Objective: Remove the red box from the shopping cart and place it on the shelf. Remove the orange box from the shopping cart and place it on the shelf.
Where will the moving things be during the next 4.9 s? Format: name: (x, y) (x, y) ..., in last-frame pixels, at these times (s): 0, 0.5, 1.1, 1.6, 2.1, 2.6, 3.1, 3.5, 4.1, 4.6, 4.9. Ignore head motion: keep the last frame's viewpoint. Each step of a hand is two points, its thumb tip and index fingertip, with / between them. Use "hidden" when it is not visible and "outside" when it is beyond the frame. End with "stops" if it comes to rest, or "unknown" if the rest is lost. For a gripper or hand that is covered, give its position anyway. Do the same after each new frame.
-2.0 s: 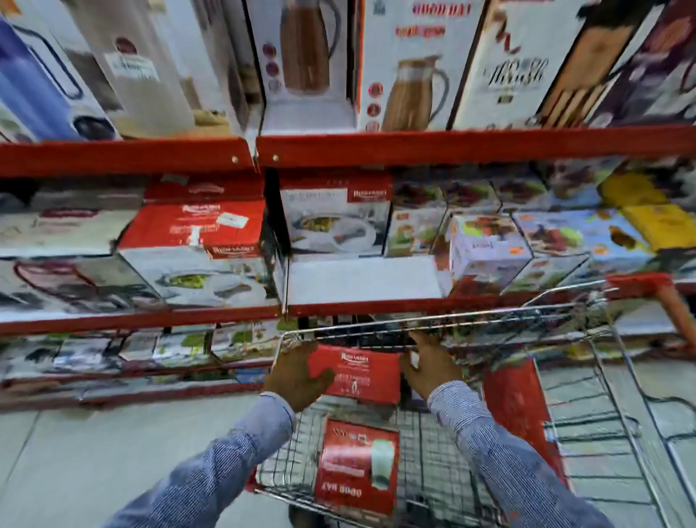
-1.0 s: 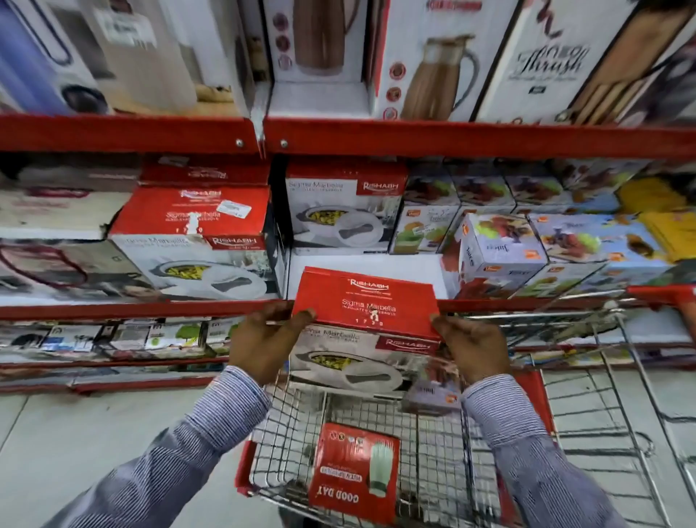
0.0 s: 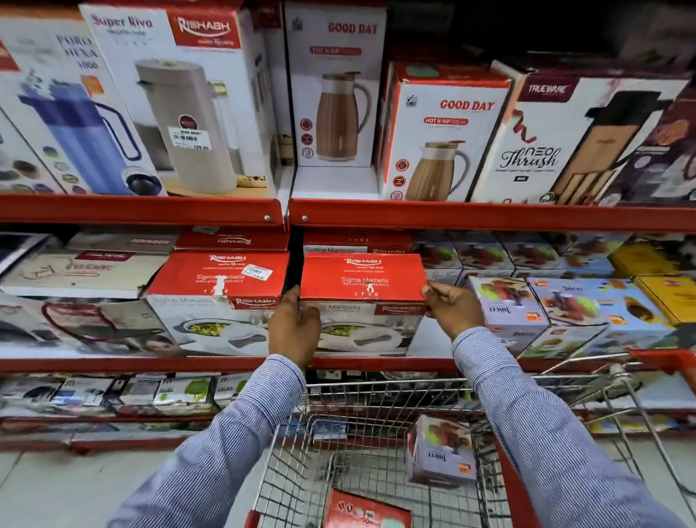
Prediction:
orange-topped Good Day flask box: (368, 512) (368, 512) outside (409, 418) (485, 293) outside (317, 56) (326, 83) (334, 109) (334, 123) (334, 123)
left hand: (311, 306)/(295, 284) (331, 358)/(305, 334) (360, 498)/(347, 519) (353, 399)/(363, 389) (341, 184)/(353, 153) (229, 15)/outside (243, 45)/outside (269, 49)/(258, 0) (329, 105)/(292, 17) (414, 326)/(414, 256) (434, 438)/(421, 397)
right hand: (421, 288)/(423, 285) (430, 338)/(435, 323) (399, 512)/outside (462, 399)/(447, 382) (517, 197)/(510, 164) (454, 7)/outside (407, 40)/outside (397, 39)/(403, 10) (376, 102)/(392, 26) (470, 308)/(491, 252) (503, 418)/(502, 385)

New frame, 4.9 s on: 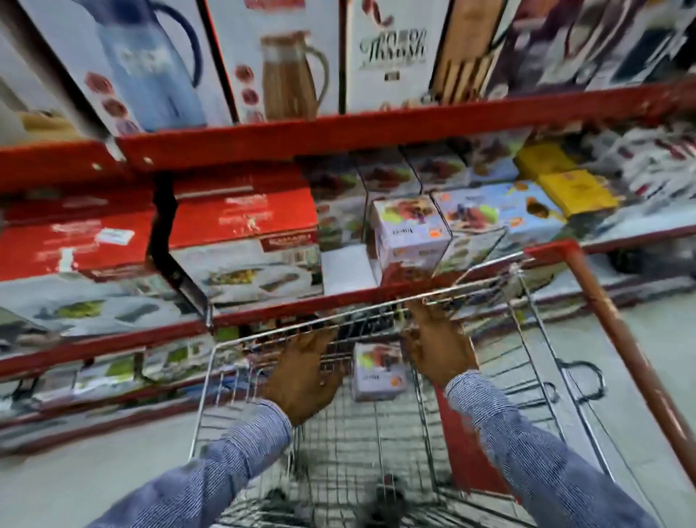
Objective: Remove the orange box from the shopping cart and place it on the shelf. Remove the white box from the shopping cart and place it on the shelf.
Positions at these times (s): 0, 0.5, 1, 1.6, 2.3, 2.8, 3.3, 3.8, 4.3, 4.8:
small white juicer box: (380, 370) (381, 366) (379, 360) (370, 282) (363, 246) (359, 242) (352, 238) (354, 242) (357, 242) (345, 234)
left hand: (342, 368)/(332, 332) (376, 378)/(369, 377) (365, 370)/(358, 362) (338, 294)/(326, 273) (334, 265)/(321, 243) (334, 265)/(319, 244) (343, 261)/(330, 247) (360, 240)/(350, 210) (345, 266)/(340, 223) (366, 248)/(359, 218)
right hand: (408, 335)/(409, 304) (400, 371)/(402, 378) (404, 353)/(397, 351) (406, 270)/(404, 259) (400, 241)/(395, 229) (391, 237)/(388, 226) (381, 255)/(379, 233) (374, 261)/(370, 207) (378, 259)/(379, 214) (372, 260)/(373, 205)

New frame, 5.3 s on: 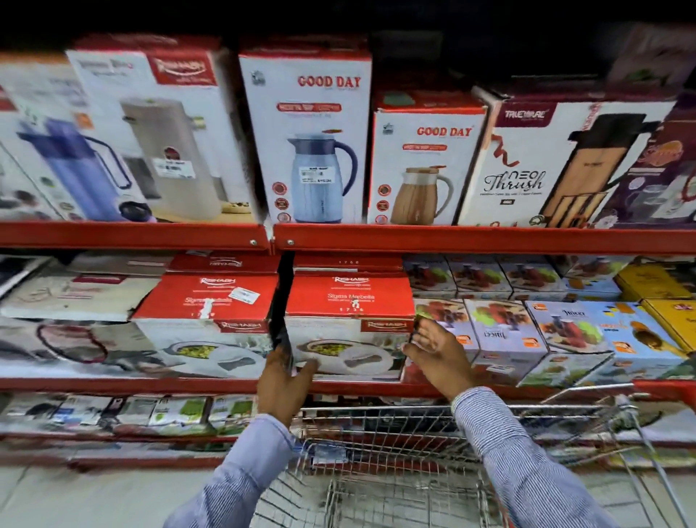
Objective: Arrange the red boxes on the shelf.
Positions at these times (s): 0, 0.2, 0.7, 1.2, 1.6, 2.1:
left hand: (318, 362)/(296, 358) (323, 361)/(294, 343) (317, 366)/(291, 344) (282, 260)/(269, 239) (298, 226)/(276, 199) (295, 234)/(269, 200)
right hand: (400, 347)/(412, 317) (403, 350)/(414, 321) (403, 358)/(416, 325) (368, 256)/(376, 223) (336, 232)/(363, 201) (339, 231)/(366, 203)

